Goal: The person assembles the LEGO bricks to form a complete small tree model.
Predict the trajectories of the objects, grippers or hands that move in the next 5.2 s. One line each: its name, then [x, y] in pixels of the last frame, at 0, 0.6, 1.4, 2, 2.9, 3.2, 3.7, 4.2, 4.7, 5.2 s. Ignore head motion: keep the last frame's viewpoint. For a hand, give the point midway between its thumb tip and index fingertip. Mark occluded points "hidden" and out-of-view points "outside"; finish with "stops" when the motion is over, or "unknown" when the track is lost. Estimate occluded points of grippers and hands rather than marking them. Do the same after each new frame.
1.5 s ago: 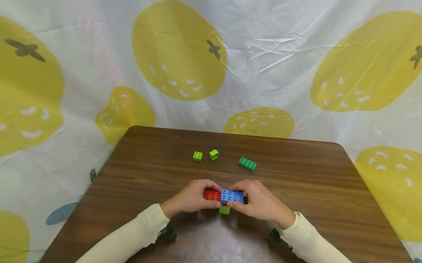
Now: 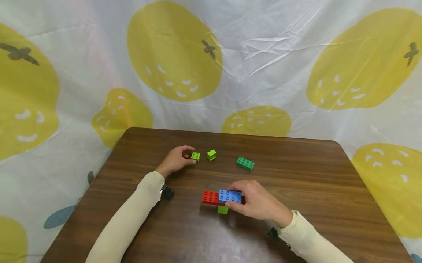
small lime green square LEGO brick: [196, 156] [195, 157] [198, 159] [203, 170] [213, 192] stops
left hand: [199, 154] [200, 156] [203, 158] [207, 169] [218, 189] [218, 191] stops
right hand: [228, 195] [227, 195] [228, 195] [227, 195] [227, 196] [227, 196] [227, 196] [227, 196] [227, 194] [230, 182]

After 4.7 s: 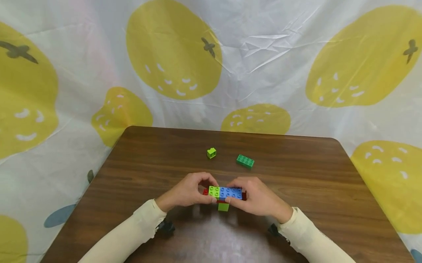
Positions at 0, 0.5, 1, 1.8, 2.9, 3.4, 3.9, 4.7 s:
dark green rectangular LEGO brick: [245, 161] [245, 161] [245, 161] [245, 160] [242, 162] [240, 164] [237, 168] [230, 181]
right hand: [227, 192] [230, 180] [236, 162] [245, 156] [243, 160] [242, 163] [237, 166] [229, 178]

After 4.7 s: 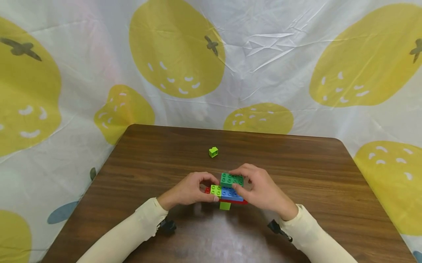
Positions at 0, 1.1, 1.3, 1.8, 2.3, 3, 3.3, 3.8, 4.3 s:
dark green rectangular LEGO brick: [232, 180] [228, 188] stops
left hand: [221, 188] [221, 189] [221, 189] [222, 188] [221, 190] [221, 189] [221, 188] [213, 167] [209, 152]
right hand: [231, 178] [227, 186] [227, 187] [228, 187] [228, 189] [225, 189] [227, 188] [230, 188] [231, 188]

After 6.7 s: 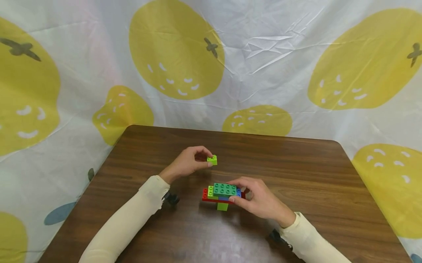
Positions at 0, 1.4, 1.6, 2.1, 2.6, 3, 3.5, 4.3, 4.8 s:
dark green rectangular LEGO brick: [225, 190] [231, 191] [232, 191] [233, 191] [233, 191] [233, 191] [232, 191] [225, 192] [225, 193]
small lime green square LEGO brick: [212, 160] [225, 186] stops
left hand: [215, 160] [228, 185] [228, 185] [229, 185] [228, 187] [228, 187] [228, 186] [217, 187] [213, 190]
right hand: [229, 189] [230, 190] [230, 190] [230, 190] [229, 190] [229, 190] [229, 190] [233, 191] [237, 193]

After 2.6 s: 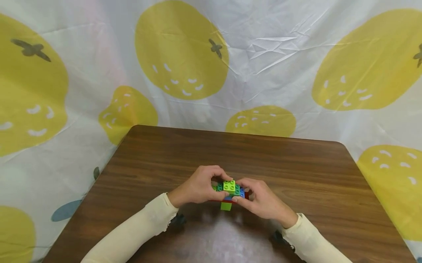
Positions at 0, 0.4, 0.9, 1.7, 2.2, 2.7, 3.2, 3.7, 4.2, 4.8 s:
LEGO tree model with red and blue bricks and lime trunk: [227, 200] [227, 200] [227, 200] [227, 199] [227, 199] [228, 199] [229, 200] [230, 193] [230, 181] [230, 177]
small lime green square LEGO brick: [215, 189] [216, 190] [215, 190] [215, 191] [215, 192] [218, 191] [219, 192] [220, 185] [221, 175] [222, 170]
dark green rectangular LEGO brick: [236, 191] [236, 191] [236, 191] [228, 192] [228, 193] [230, 189] [231, 188] [232, 181] [231, 170] [231, 167]
small lime green square LEGO brick: [229, 187] [229, 187] [229, 187] [229, 186] [229, 186] [231, 181] [231, 180] [232, 173] [231, 163] [232, 161]
left hand: [231, 186] [231, 186] [231, 185] [220, 187] [217, 189] [219, 186] [221, 185] [224, 182] [224, 173] [224, 169]
right hand: [233, 190] [233, 189] [233, 190] [237, 191] [240, 193] [241, 190] [241, 189] [241, 185] [241, 176] [240, 172]

